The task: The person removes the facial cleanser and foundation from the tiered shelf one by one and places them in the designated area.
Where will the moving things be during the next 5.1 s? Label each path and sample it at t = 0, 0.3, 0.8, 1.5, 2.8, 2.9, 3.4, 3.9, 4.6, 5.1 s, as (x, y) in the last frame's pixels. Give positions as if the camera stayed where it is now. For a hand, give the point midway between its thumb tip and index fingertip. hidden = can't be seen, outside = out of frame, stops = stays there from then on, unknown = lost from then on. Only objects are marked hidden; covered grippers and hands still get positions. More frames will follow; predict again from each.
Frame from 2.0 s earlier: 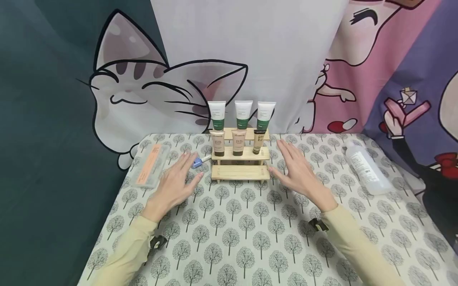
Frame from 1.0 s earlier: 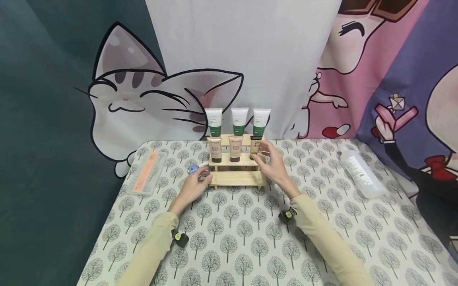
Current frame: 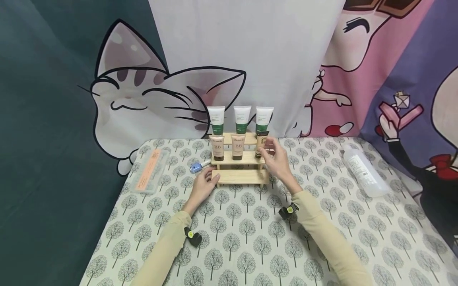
gold and black foundation tube: (260, 145) (268, 146) (278, 156) (279, 178) (279, 184) stops
pink BB cream tube: (238, 147) (238, 147) (238, 147) (238, 147) (238, 147) (238, 147) (238, 147) (238, 147) (244, 144) (257, 143)
right hand: (261, 144) (269, 145) (279, 156) (279, 179) (281, 168) (278, 164) (255, 148) (240, 146) (245, 143) (259, 142)

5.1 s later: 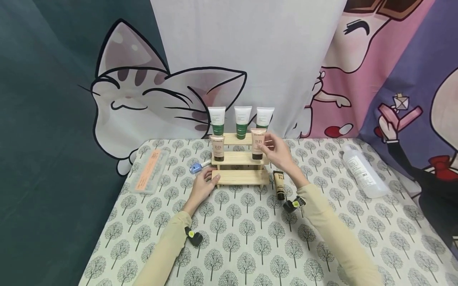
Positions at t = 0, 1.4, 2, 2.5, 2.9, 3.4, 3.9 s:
pink BB cream tube: (258, 144) (293, 166) (297, 182) stops
right hand: (260, 143) (297, 163) (299, 179) (296, 182) (300, 180) (291, 160) (268, 150)

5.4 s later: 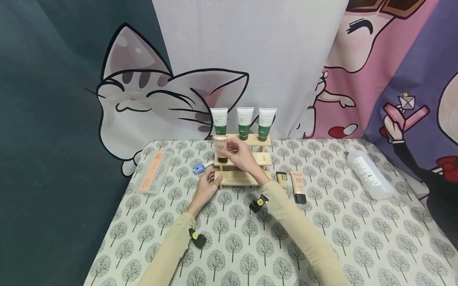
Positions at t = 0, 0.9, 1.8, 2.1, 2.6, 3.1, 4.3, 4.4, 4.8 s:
pink BB cream tube: (221, 149) (251, 149) (292, 161) (306, 170) (314, 181) (314, 187) (318, 185) stops
right hand: (221, 148) (251, 150) (293, 161) (306, 169) (317, 179) (316, 184) (299, 157) (294, 153) (279, 138)

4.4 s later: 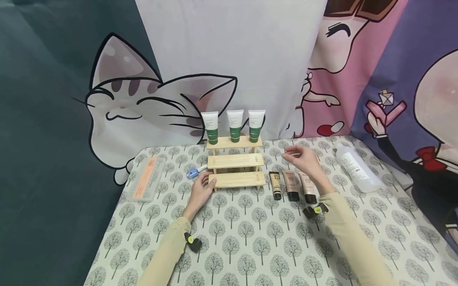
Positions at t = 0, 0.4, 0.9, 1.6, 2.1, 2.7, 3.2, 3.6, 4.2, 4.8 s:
white and green cleanser tube: (255, 126) (255, 126) (255, 125) (258, 124) (271, 124) (272, 141) (268, 152) (268, 155) stops
right hand: (284, 152) (269, 138) (258, 129) (257, 129) (270, 130) (273, 145) (270, 157) (270, 158) (275, 149) (263, 123)

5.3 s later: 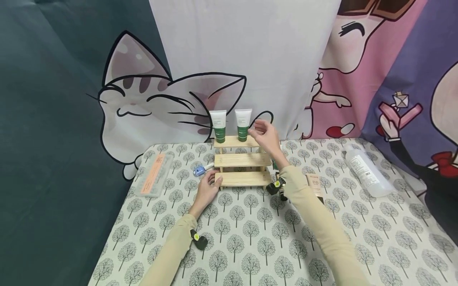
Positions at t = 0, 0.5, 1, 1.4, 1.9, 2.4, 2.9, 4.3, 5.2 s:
white and green cleanser tube: (243, 125) (243, 125) (245, 124) (255, 122) (269, 122) (286, 125) (294, 135) (291, 156) (291, 157)
right hand: (252, 126) (243, 130) (244, 129) (254, 128) (269, 129) (285, 132) (295, 142) (295, 159) (277, 132)

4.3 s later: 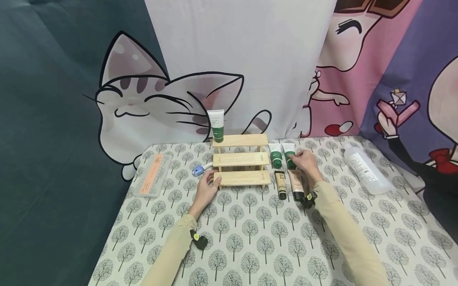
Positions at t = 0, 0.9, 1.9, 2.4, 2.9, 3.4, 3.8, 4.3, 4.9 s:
white and green cleanser tube: (217, 126) (217, 126) (217, 126) (217, 126) (217, 125) (229, 122) (241, 120) (265, 118) (286, 120)
right hand: (293, 157) (275, 131) (228, 129) (218, 131) (217, 130) (228, 128) (241, 125) (264, 124) (284, 127)

